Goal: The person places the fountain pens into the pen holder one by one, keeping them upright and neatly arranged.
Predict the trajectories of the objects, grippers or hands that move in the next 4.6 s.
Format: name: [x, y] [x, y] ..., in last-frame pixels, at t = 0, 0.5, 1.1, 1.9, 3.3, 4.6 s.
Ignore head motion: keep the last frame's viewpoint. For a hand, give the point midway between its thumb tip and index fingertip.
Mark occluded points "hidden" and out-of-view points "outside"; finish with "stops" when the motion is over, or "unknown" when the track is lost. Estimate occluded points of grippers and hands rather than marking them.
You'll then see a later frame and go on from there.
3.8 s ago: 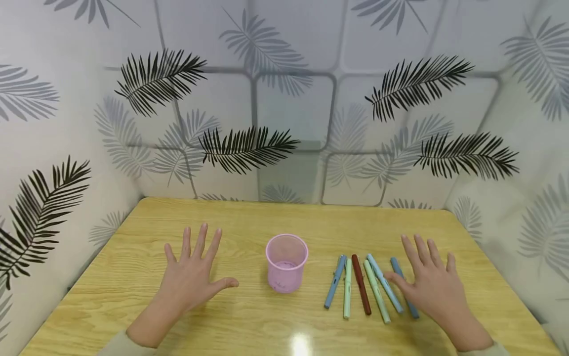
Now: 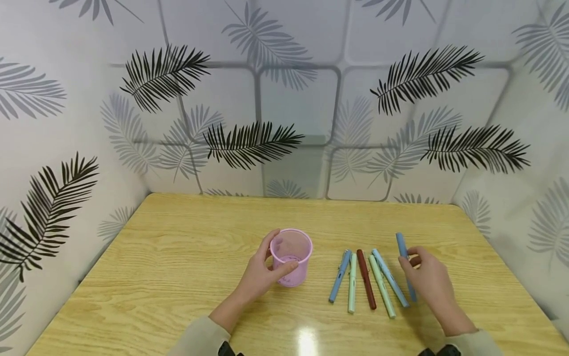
dark blue fountain pen: [406, 267] [395, 261] [378, 253] [349, 239] [308, 235] [297, 253]
right hand: [395, 248] [384, 243] [370, 238] [344, 226] [308, 225] [326, 240]

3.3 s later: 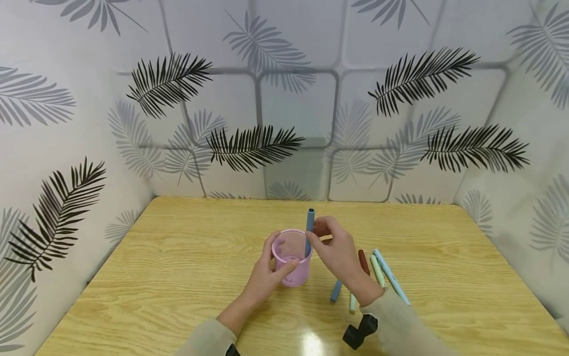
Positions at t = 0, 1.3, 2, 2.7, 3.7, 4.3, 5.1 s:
dark blue fountain pen: [309, 234] [298, 253] stops
right hand: [308, 225] [327, 240] [344, 241] [363, 242] [383, 260] [383, 263] [385, 265]

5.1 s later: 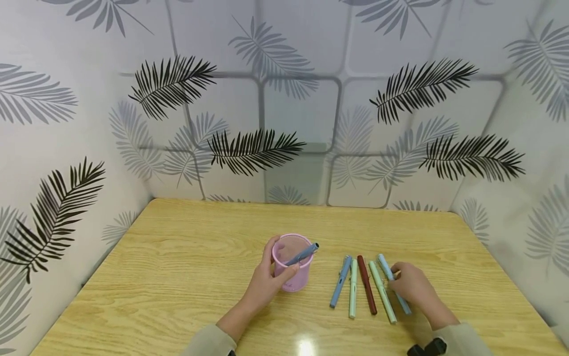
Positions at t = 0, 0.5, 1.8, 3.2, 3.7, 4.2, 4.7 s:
light blue fountain pen: [394, 284] [395, 276] [381, 247] [327, 236] [319, 237] [311, 250] [302, 256]
right hand: [384, 270] [385, 261] [374, 236] [324, 231] [319, 231] [314, 241] [322, 247]

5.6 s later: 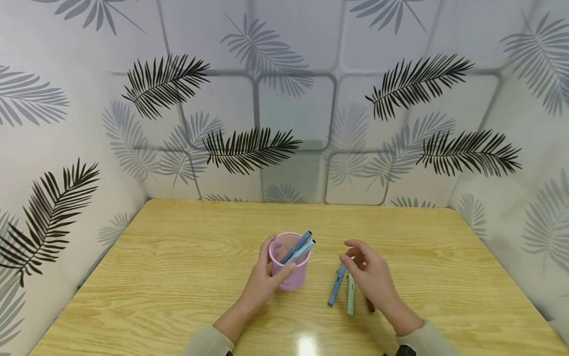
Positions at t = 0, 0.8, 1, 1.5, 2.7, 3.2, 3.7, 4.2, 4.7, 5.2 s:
pale green fountain pen: [381, 290] [381, 290] [381, 290] [381, 290] [381, 290] [382, 290] [385, 287] [386, 280] [382, 273] [373, 263]
right hand: [339, 244] [353, 247] [357, 249] [367, 250] [372, 269] [371, 272] [374, 268] [376, 262] [373, 255] [366, 248]

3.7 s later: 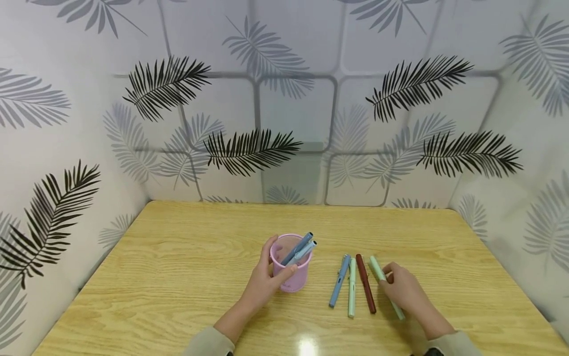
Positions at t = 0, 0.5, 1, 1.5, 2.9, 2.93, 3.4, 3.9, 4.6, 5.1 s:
pale green fountain pen: [387, 288] [388, 280] [383, 273] [374, 264] [340, 242] [339, 242] [325, 235] [315, 241] [301, 258] [301, 258]
right hand: [375, 269] [377, 263] [374, 256] [367, 249] [337, 235] [336, 234] [323, 228] [316, 234] [317, 244] [326, 245]

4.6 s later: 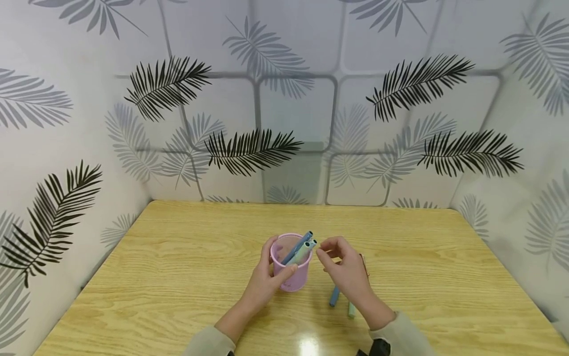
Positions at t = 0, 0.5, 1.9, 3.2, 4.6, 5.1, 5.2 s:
dark red fountain pen: [365, 266] [365, 266] [365, 266] [366, 283] [371, 275] [368, 268] [367, 266]
right hand: [317, 243] [326, 245] [353, 253] [359, 266] [363, 258] [360, 251] [360, 249]

